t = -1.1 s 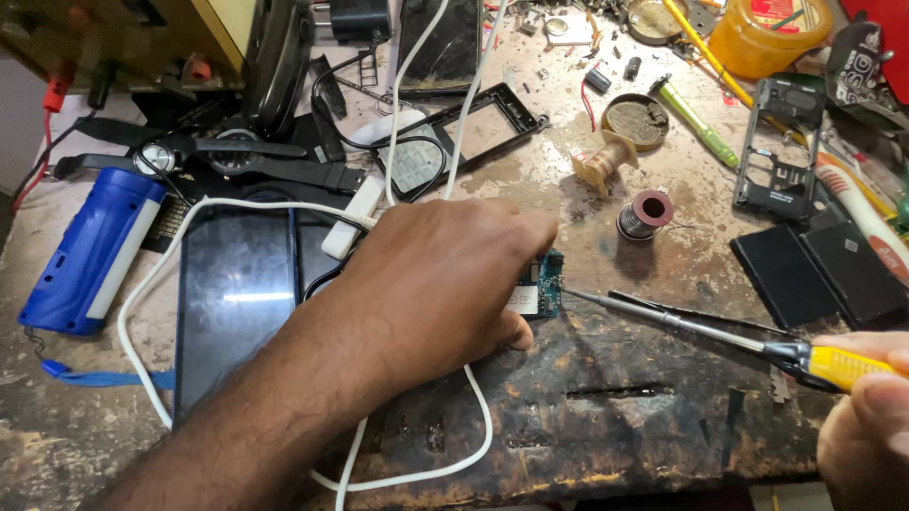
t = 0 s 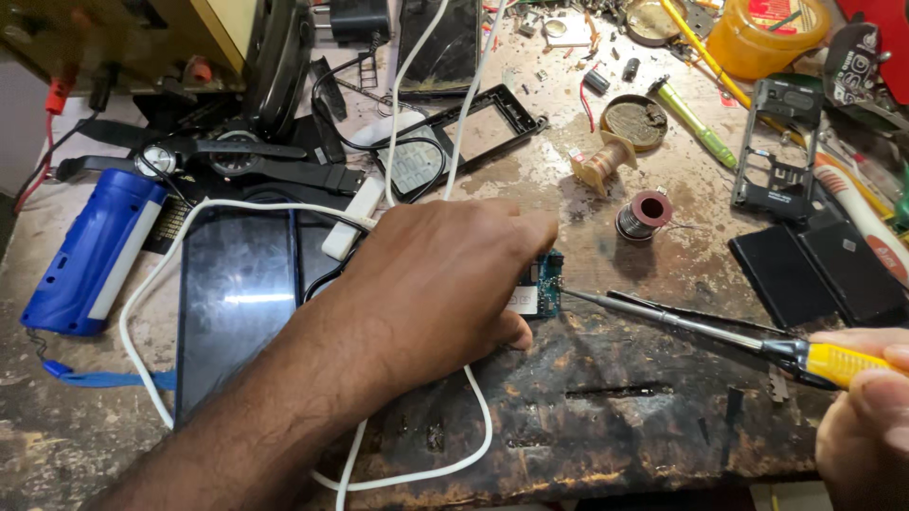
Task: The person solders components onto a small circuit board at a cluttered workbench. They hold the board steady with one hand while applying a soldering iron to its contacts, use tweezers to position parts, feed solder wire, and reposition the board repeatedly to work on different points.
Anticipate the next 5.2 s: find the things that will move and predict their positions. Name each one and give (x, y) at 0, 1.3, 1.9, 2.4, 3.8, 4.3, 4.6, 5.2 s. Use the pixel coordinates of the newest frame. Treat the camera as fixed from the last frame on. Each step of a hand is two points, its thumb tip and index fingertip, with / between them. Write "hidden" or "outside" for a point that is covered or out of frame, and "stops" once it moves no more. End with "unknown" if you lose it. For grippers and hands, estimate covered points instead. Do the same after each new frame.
small teal circuit board: (537, 288) (585, 282) (576, 295) (570, 299) (571, 303) (571, 303) (572, 302) (606, 321)
left hand: (523, 347)/(511, 268) (612, 310)/(539, 274) (593, 332)/(522, 301) (583, 337)/(517, 264) (582, 335)/(516, 266) (582, 335)/(516, 262) (588, 334)/(518, 296) (635, 361)/(602, 290)

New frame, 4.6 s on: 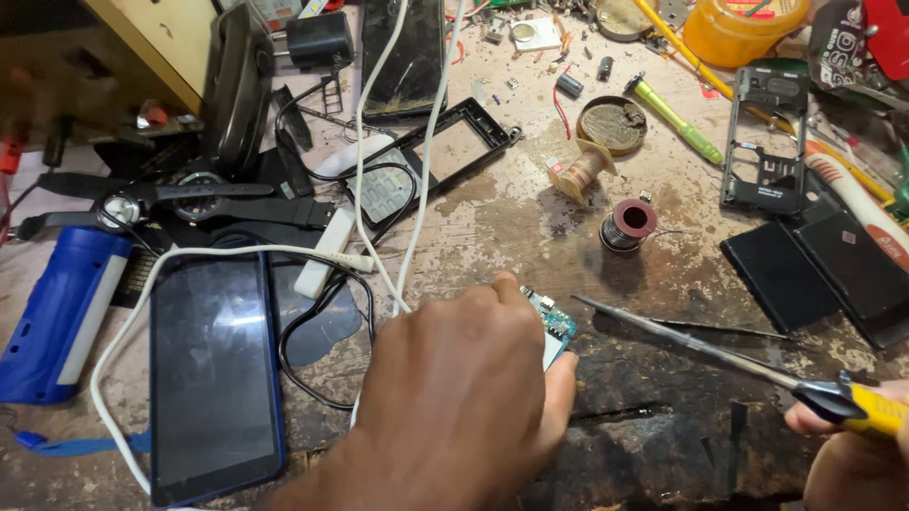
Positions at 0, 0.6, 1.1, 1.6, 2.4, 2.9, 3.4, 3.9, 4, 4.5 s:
small teal circuit board: (554, 332) (585, 360) (585, 357) (545, 284) (536, 257) (513, 258) (504, 247) (502, 248) stops
yellow-handled soldering iron: hidden hidden hidden hidden hidden hidden (823, 181) (776, 170) (776, 168) (766, 304)
left hand: (572, 367)/(498, 329) (615, 411)/(582, 320) (616, 412)/(586, 318) (554, 350)/(544, 224) (495, 283)/(499, 276) (505, 291)/(491, 277) (499, 275)/(483, 260) (489, 273)/(480, 259) (485, 273)/(472, 265) (485, 270)/(472, 265)

